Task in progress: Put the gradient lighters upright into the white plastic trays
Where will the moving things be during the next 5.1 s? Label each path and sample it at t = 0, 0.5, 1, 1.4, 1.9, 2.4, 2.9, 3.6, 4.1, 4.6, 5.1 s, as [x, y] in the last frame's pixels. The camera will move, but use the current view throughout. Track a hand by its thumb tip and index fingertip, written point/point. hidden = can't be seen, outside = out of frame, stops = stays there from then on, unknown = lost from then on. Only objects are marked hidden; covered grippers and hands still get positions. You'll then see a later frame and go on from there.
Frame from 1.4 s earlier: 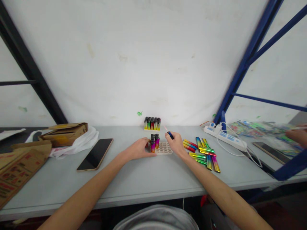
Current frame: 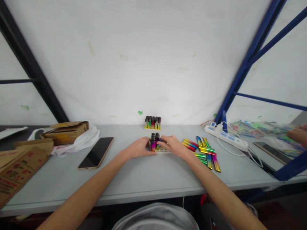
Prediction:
red-yellow gradient lighter: hidden hidden hidden [179, 135] [176, 129] [173, 130] [170, 132] [171, 135] [172, 135] [168, 133] [160, 141]
blue-yellow gradient lighter: hidden [192, 163] [190, 156] [179, 151] stops
pile of gradient lighters: [204, 151] [204, 151] [198, 146] [189, 144] [193, 147] stops
right hand: [158, 143]/[159, 143] [170, 136]/[172, 139] [191, 156]/[188, 144] [180, 145]/[178, 139] [173, 130]/[175, 131] unknown

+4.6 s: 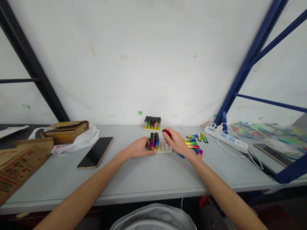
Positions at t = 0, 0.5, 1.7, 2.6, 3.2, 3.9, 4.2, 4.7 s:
red-yellow gradient lighter: [167, 134] [159, 141] [157, 147] stops
blue-yellow gradient lighter: hidden hidden [177, 139] [172, 133] [169, 134] [170, 135] [169, 133] [164, 138]
right hand: [164, 134]/[164, 137] [160, 141]/[161, 144] [175, 128]/[178, 137] [169, 132]/[171, 134] [164, 132]/[168, 139] [165, 134]/[170, 140] [165, 132]/[167, 138] [162, 137]/[165, 142]

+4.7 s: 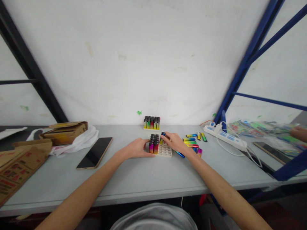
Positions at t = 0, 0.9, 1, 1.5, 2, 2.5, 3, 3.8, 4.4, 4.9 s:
red-yellow gradient lighter: hidden [174, 141] [175, 140] [171, 129] [170, 133] [170, 134] [172, 132] [163, 141] [160, 141] [160, 141]
right hand: [161, 136]/[164, 141] [174, 139]/[175, 137] [175, 140]/[175, 139] [171, 129]/[169, 129] [168, 129]/[167, 135] [165, 132]/[169, 139] [168, 130]/[171, 137] [162, 141]/[164, 143] [171, 140]/[172, 141] [179, 148]/[178, 144]

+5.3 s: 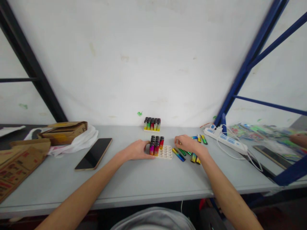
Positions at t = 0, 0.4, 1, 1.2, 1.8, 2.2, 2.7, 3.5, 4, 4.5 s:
green-yellow gradient lighter: [182, 149] [179, 145] [169, 128] [173, 131] [170, 138] [170, 137] [169, 134] [163, 146] stops
right hand: [177, 145]/[176, 145] [176, 145]/[172, 141] [173, 132]/[173, 127] [169, 134]/[169, 130] [168, 131]/[172, 141] [168, 131]/[172, 141] [169, 129]/[165, 134] [163, 144]/[163, 143] [164, 141]/[171, 143] [175, 131]/[181, 140]

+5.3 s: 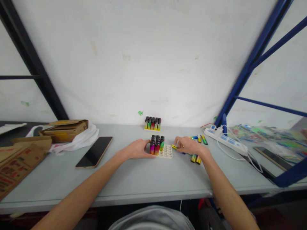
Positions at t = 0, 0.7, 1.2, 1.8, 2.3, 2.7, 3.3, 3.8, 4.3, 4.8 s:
blue-yellow gradient lighter: [178, 149] [171, 134] [169, 136] [172, 135] [172, 136] [172, 135] [165, 143] [163, 145] [163, 144] [162, 147]
right hand: [177, 151]/[174, 146] [170, 137]/[169, 133] [169, 132]/[167, 131] [166, 132]/[170, 141] [166, 133]/[171, 141] [167, 134]/[171, 141] [164, 142]/[169, 146] [163, 146]/[166, 149] [162, 145]/[167, 147] [168, 141]/[171, 144]

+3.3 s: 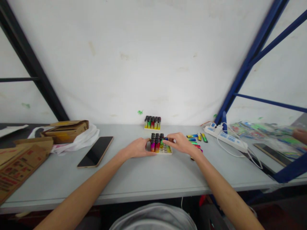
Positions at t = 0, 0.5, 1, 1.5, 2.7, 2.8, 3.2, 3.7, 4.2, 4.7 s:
blue-yellow gradient lighter: [192, 135] [192, 135] [192, 135] [192, 135] [174, 131] [172, 131] [173, 131] [171, 134] [171, 134] [166, 134]
right hand: [164, 140]/[170, 145] [163, 144]/[166, 147] [162, 144]/[167, 145] [168, 139]/[171, 142] [173, 127]/[171, 132] [172, 127]/[169, 132] [168, 129]/[171, 137] [165, 133]/[169, 141] [166, 133]/[168, 140] [166, 136]/[163, 135]

